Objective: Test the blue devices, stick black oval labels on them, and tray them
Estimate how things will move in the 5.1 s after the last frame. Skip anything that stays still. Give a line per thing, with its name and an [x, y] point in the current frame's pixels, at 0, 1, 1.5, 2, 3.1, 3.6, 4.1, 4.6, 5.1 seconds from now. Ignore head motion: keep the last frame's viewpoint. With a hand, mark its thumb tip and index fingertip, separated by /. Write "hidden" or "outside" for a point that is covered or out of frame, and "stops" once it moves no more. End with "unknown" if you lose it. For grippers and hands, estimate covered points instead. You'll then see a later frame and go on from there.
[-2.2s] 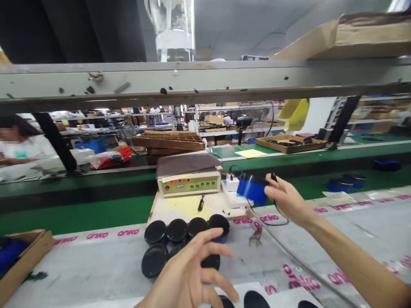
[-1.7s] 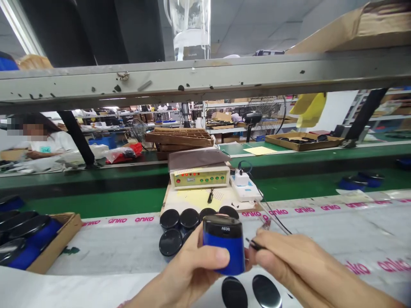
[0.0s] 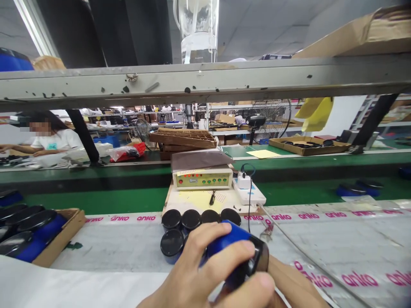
blue device with black top: [236, 254] [222, 228] [242, 246] stops
blue device with black top: [171, 221] [171, 221] [171, 221] [171, 221] [171, 221] [170, 221] [146, 226] [135, 223] [132, 226]
blue device with black top: [191, 220] [191, 220] [191, 220] [191, 220] [191, 220] [189, 220] [187, 221] [186, 221] [173, 216]
blue device with black top: [172, 245] [172, 245] [172, 245] [172, 245] [170, 249] [169, 254] stops
thin black charging cable: hidden hidden [293, 240] [260, 224] stops
left hand: [244, 290]/[276, 277] [227, 244]/[229, 208] [225, 268]/[234, 242] outside/[183, 283] [176, 269]/[172, 230] [153, 228]/[151, 220] [153, 233]/[145, 212] [142, 224]/[130, 211] [139, 223]/[126, 210]

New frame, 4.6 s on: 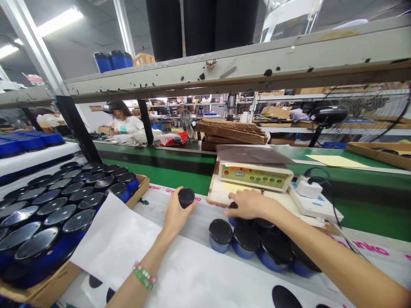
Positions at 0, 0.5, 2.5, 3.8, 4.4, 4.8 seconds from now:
blue device with black top: [234, 211] [224, 203] [188, 217] stops
thin black charging cable: [350, 244] [350, 244] [398, 256] hidden outside outside
left hand: [193, 202]/[183, 187] [191, 200]/[182, 186] [307, 231]/[298, 230] [369, 246]/[358, 250] outside outside
right hand: [222, 206]/[225, 200] [224, 204]/[216, 199] outside unknown

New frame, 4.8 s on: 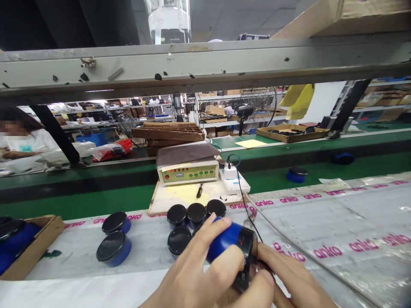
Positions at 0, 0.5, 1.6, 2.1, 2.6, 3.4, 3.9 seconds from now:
blue device with black top: [232, 248] [237, 254] [225, 250] [231, 255] [246, 204] [234, 208] [234, 208]
blue device with black top: [297, 175] [297, 175] [297, 175] [297, 175] [297, 175] [214, 205] [214, 216]
thin black charging cable: [248, 214] [249, 213] [244, 207] [244, 218] [282, 206] [245, 187] [246, 193]
left hand: [237, 269]/[272, 282] [240, 281]/[259, 283] [230, 253]/[227, 213] [263, 289]/[238, 222] [256, 211]/[244, 185] [206, 185]/[226, 193] [222, 212]/[217, 193]
right hand: [259, 271]/[236, 238] [267, 267]/[246, 256] [239, 259]/[227, 217] [270, 266]/[264, 283] [316, 159]/[310, 164] [266, 199]/[261, 217] [249, 223]/[240, 219]

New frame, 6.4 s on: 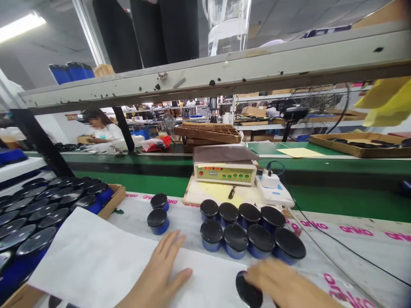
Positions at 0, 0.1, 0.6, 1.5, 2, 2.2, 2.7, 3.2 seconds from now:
blue device with black top: [211, 234] [211, 234] [211, 238] [192, 213] [176, 206] stops
blue device with black top: [236, 240] [236, 240] [234, 244] [225, 250] [225, 250] [225, 250] [217, 244] [165, 223]
left hand: [186, 266]/[188, 236] [205, 256]/[200, 222] [216, 255]/[211, 222] [194, 224]/[184, 190] [166, 202]/[166, 193] [165, 202]/[165, 192] [163, 224]/[167, 196] [158, 198]/[160, 191]
right hand: [248, 280]/[237, 259] [235, 258]/[229, 237] [237, 254]/[224, 237] [189, 207]/[183, 202] [167, 203]/[173, 199] [190, 218]/[197, 211] [228, 256]/[211, 246] [163, 227]/[162, 223]

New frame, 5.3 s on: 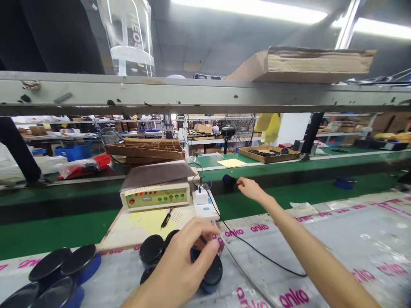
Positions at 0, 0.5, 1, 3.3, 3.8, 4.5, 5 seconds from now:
blue device with black top: [149, 276] [149, 276] [149, 276] [149, 276] [149, 276] [149, 276] [147, 292]
blue device with black top: [229, 182] [213, 180] hidden hidden outside [112, 302] outside
thin black charging cable: [257, 252] [257, 252] [263, 254] hidden hidden [161, 255] [149, 272]
left hand: [216, 240]/[222, 237] [180, 244]/[190, 228] [171, 252]/[183, 246] unknown
right hand: [236, 184]/[237, 180] [214, 179]/[214, 178] [290, 226]/[299, 233] unknown

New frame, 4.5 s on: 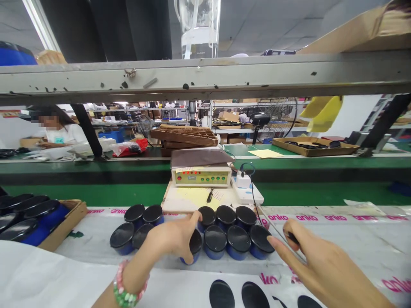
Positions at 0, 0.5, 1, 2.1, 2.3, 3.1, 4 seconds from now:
blue device with black top: [206, 217] [206, 218] [215, 223] [112, 219] [109, 224] stops
blue device with black top: [225, 216] [225, 216] [225, 216] [225, 216] [225, 216] [225, 207] [206, 222]
blue device with black top: [215, 242] [212, 246] hidden [201, 219] [200, 224] [219, 256] [219, 256]
blue device with black top: [191, 246] [188, 254] [188, 254] [188, 254] [188, 254] [205, 226] [194, 251]
thin black charging cable: [258, 214] [260, 222] stops
left hand: [189, 264]/[200, 222] [203, 225]/[205, 208] [219, 247]/[222, 202] [118, 209]/[115, 206] [133, 212]/[132, 202] [215, 236]/[209, 211] [199, 276]/[197, 232]
right hand: [271, 241]/[291, 252] [210, 255]/[215, 245] [220, 227]/[225, 219] [200, 224]/[202, 221] [206, 230]/[203, 225] [220, 212]/[223, 206] [242, 248]/[242, 242]

